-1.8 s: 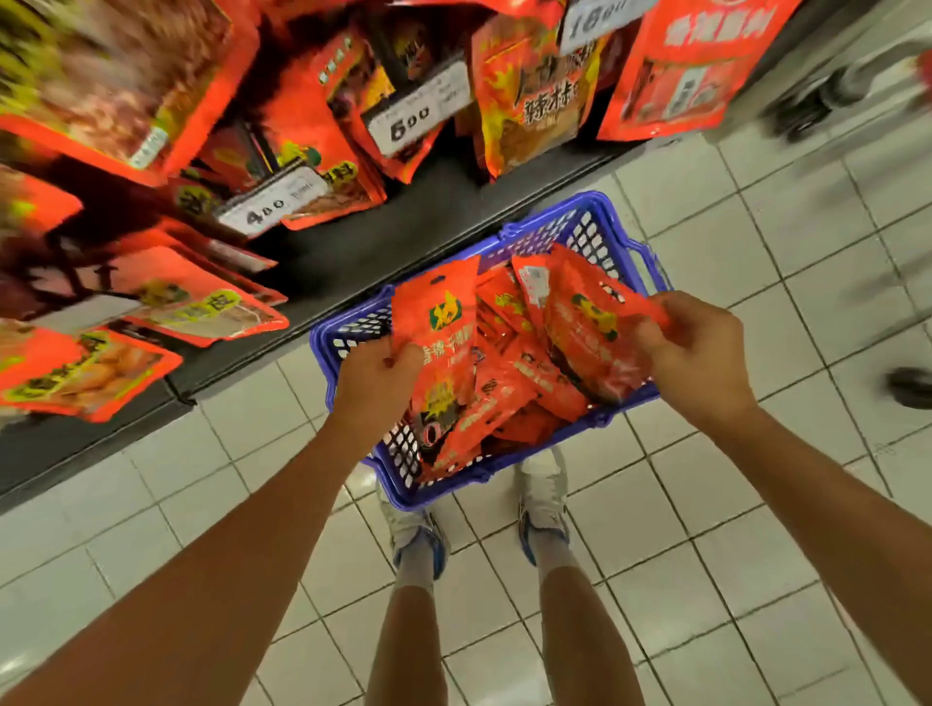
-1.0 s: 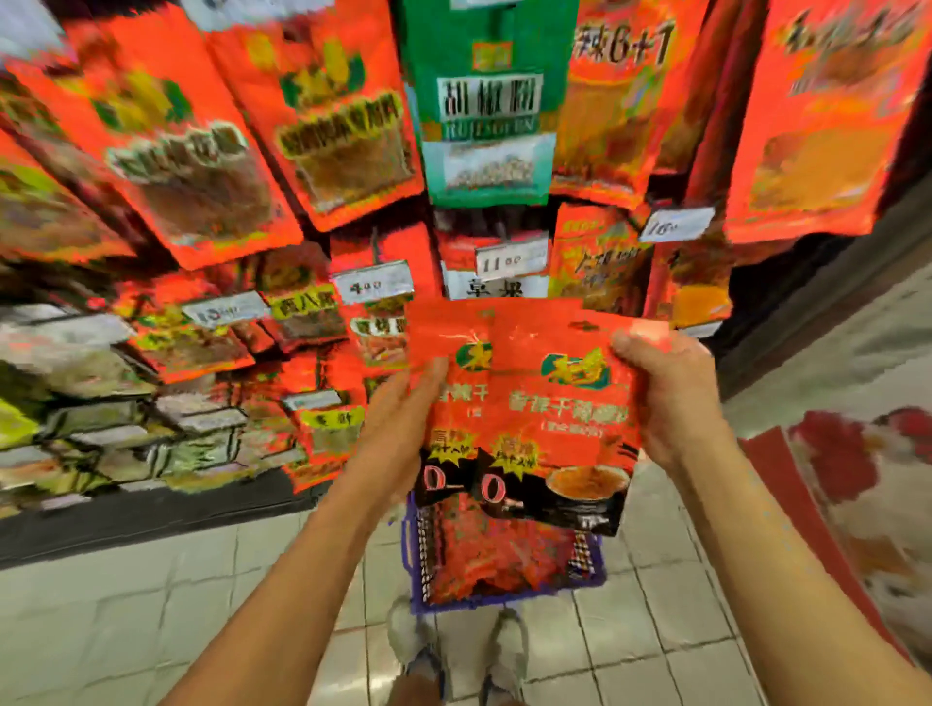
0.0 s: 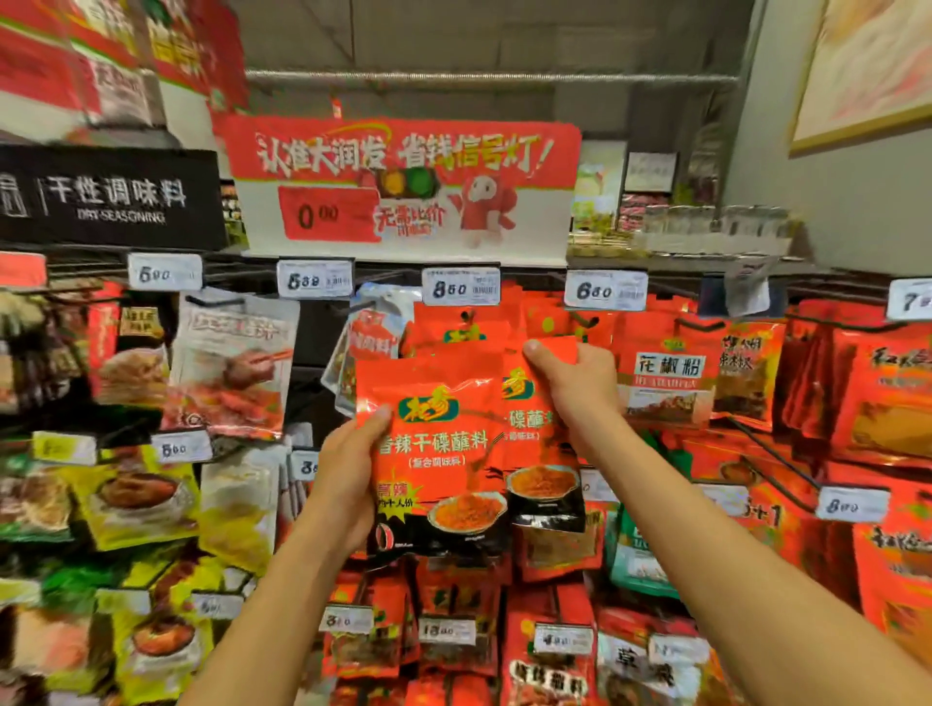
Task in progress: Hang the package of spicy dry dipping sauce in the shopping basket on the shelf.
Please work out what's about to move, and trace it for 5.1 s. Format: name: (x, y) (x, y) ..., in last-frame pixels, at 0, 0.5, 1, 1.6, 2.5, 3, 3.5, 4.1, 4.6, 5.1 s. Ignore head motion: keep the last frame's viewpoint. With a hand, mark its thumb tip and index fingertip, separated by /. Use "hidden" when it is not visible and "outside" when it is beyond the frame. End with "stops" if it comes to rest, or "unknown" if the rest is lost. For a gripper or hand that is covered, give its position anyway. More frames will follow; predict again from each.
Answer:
red spicy dry dipping sauce packet: (539, 432) (506, 421) hidden hidden hidden hidden hidden hidden hidden hidden
red spicy dry dipping sauce packet: (434, 451) (422, 435) (451, 413) (464, 403) (471, 372) (464, 375) (481, 359) stops
left hand: (394, 406)/(409, 407) (380, 384)/(394, 382) (412, 357)/(423, 362) (430, 331)/(435, 349) (450, 360)/(433, 356) (448, 364)/(431, 369) (440, 406)/(455, 417) outside outside outside
right hand: (527, 340)/(527, 356) (486, 306)/(498, 332) (529, 303)/(523, 307) (496, 308)/(513, 324) (496, 344)/(522, 356) (501, 351)/(511, 378) (581, 422)/(576, 438) outside outside outside

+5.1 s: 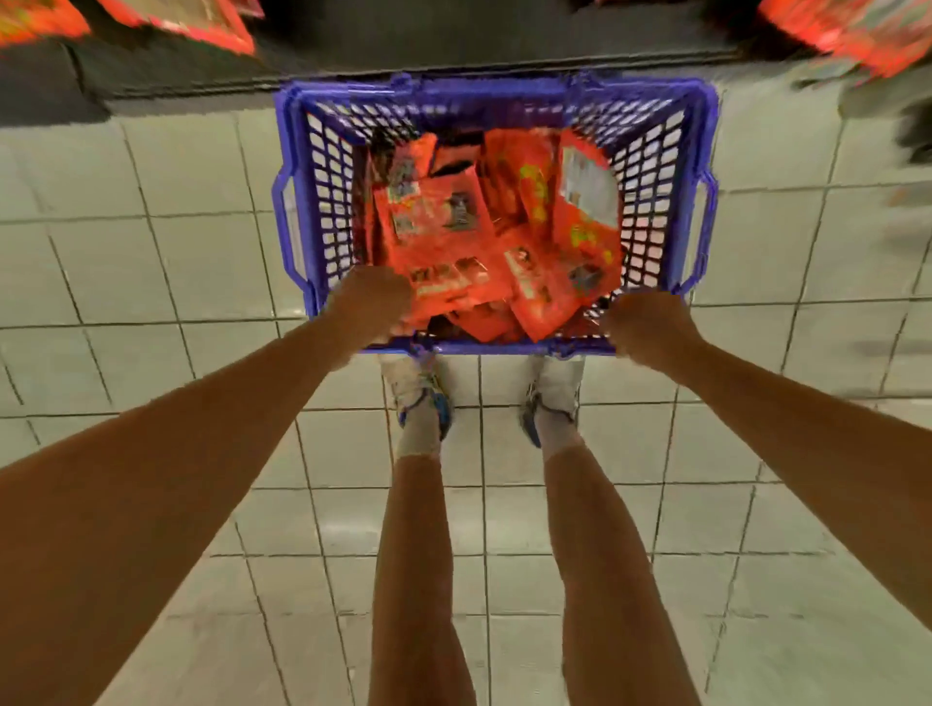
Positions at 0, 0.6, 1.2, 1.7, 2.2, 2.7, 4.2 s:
red spicy dry dipping sauce packet: (434, 218) (469, 220) (405, 160) hidden hidden hidden hidden
orange barbecue dipping sauce packet: hidden (587, 202) (801, 238) hidden hidden hidden hidden
left hand: (402, 303)/(412, 304) (429, 246)/(438, 230) (261, 77)/(338, 137) unknown
right hand: (612, 320)/(610, 334) (606, 237)/(608, 251) (850, 267)/(850, 227) unknown

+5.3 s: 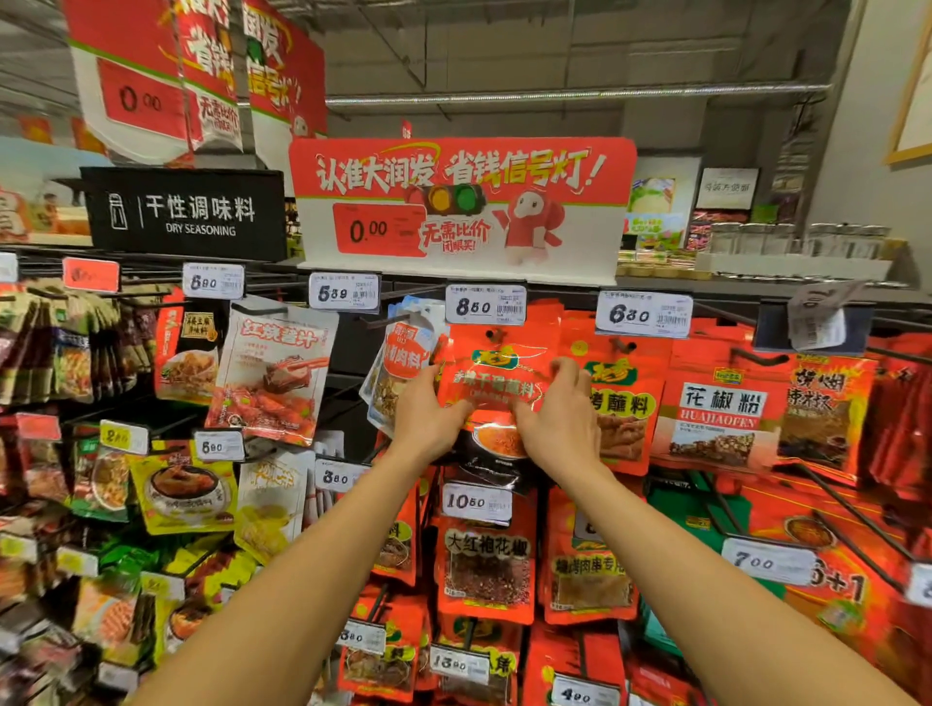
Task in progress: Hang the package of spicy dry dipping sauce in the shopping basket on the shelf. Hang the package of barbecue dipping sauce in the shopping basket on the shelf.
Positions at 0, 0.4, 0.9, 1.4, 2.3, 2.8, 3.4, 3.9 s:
left hand: (473, 398)/(448, 368) (476, 391)/(458, 369) (463, 403)/(437, 406) (492, 505)/(504, 513) outside outside outside outside
right hand: (513, 398)/(550, 367) (513, 392)/(540, 395) (507, 401)/(537, 426) (619, 520)/(620, 538) outside outside outside outside

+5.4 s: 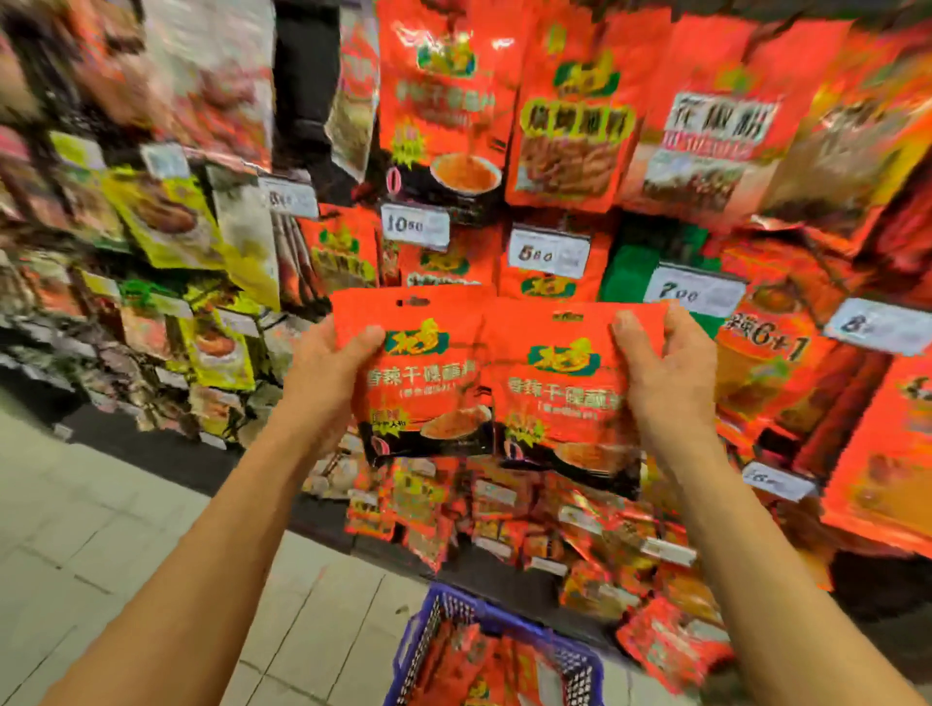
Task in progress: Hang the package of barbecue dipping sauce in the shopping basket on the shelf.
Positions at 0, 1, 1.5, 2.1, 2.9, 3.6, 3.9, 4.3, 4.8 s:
red spicy dry dipping sauce packet: (568, 396) (461, 132) hidden hidden hidden hidden hidden hidden hidden
red spicy dry dipping sauce packet: (418, 374) (367, 188) (427, 154) (436, 146) (451, 127) (449, 132) (443, 127) (438, 137) (438, 137)
left hand: (383, 332)/(387, 318) (302, 95)/(317, 101) (359, 30)/(374, 65) (366, 13)/(369, 51) (422, 133)/(399, 75) (417, 133)/(398, 92) (407, 138)/(396, 118) (406, 160)/(418, 181) (470, 454)/(484, 463)
right hand: (619, 312)/(626, 337) (470, 10)/(468, 41) outside/(491, 14) (475, 15)/(493, 67) (479, 99)/(500, 128) (462, 118)/(490, 138) (480, 126)/(502, 155) (540, 189)/(534, 216) (582, 493)/(580, 513)

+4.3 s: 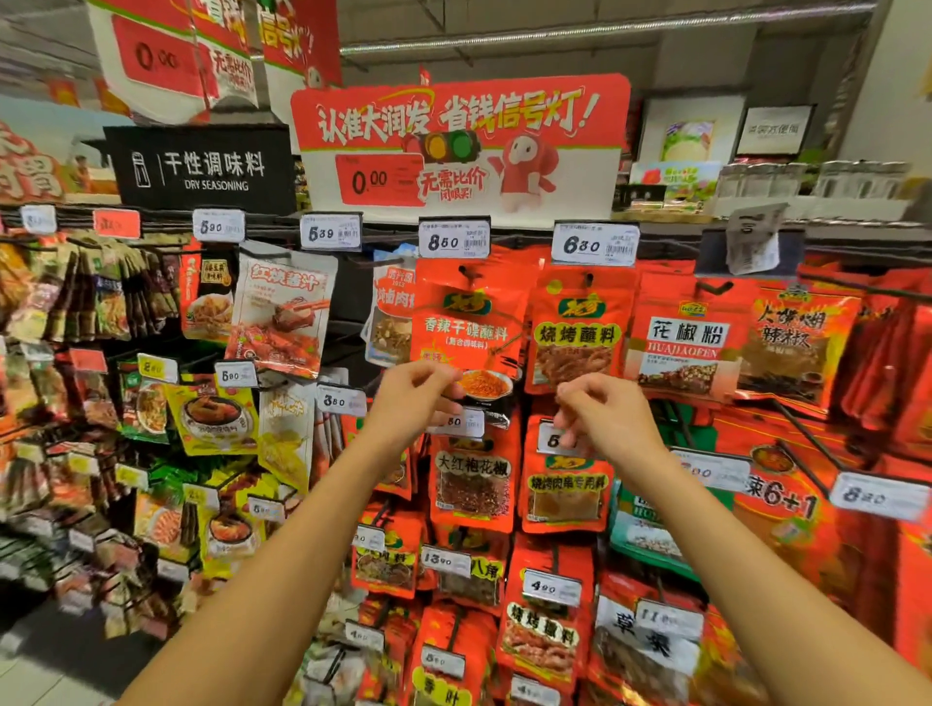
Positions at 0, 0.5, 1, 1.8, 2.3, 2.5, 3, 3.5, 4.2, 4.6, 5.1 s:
red spicy dry dipping sauce packet: hidden hidden outside outside outside outside outside outside outside outside (479, 500)
orange barbecue dipping sauce packet: hidden hidden hidden hidden hidden hidden outside outside outside outside (665, 526)
left hand: (451, 371)/(461, 386) (514, 645)/(531, 655) outside outside outside outside outside outside outside outside (440, 471)/(449, 464)
right hand: (561, 388)/(559, 410) (640, 686)/outside outside outside outside outside outside outside outside outside (703, 455)/(689, 460)

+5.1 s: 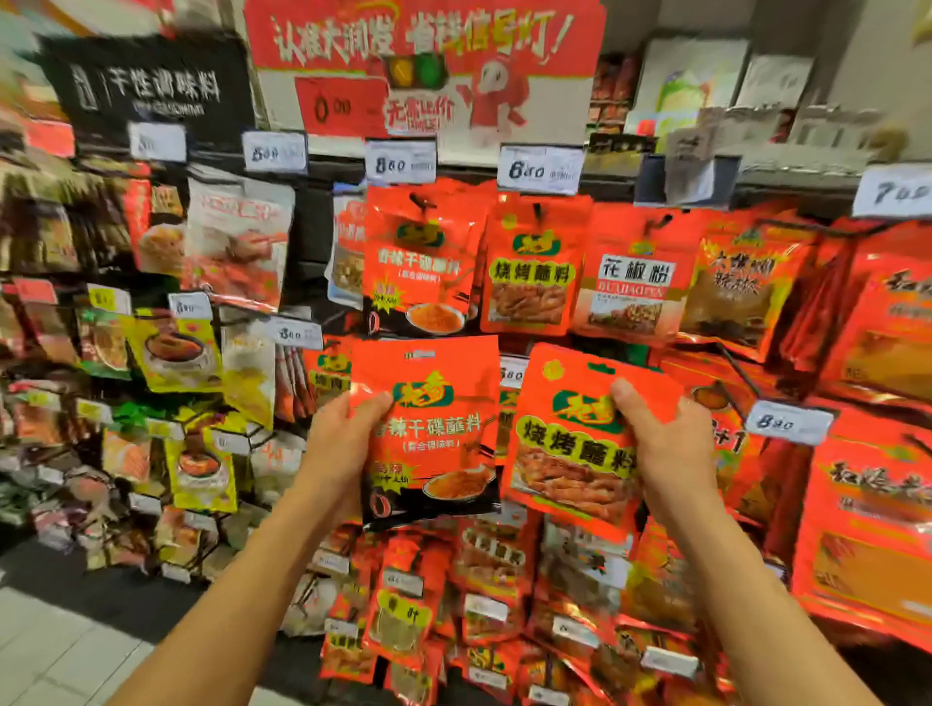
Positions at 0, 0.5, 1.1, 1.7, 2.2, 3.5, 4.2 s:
red spicy dry dipping sauce packet: (427, 429) (426, 326) (427, 308) (419, 305) (429, 295) (424, 277) (428, 266)
orange barbecue dipping sauce packet: (582, 441) (542, 301) (532, 283) (535, 276) (492, 240) stops
left hand: (387, 399)/(397, 393) (389, 283)/(398, 283) (392, 261)/(402, 264) (385, 255)/(396, 257) (398, 253)/(408, 252) (399, 293)/(382, 242) (404, 287)/(386, 263)
right hand: (624, 379)/(614, 387) (558, 225)/(562, 248) (549, 215)/(547, 211) (553, 218)/(582, 252) (466, 233)/(470, 247) (451, 266)/(476, 283) (445, 273)/(480, 264)

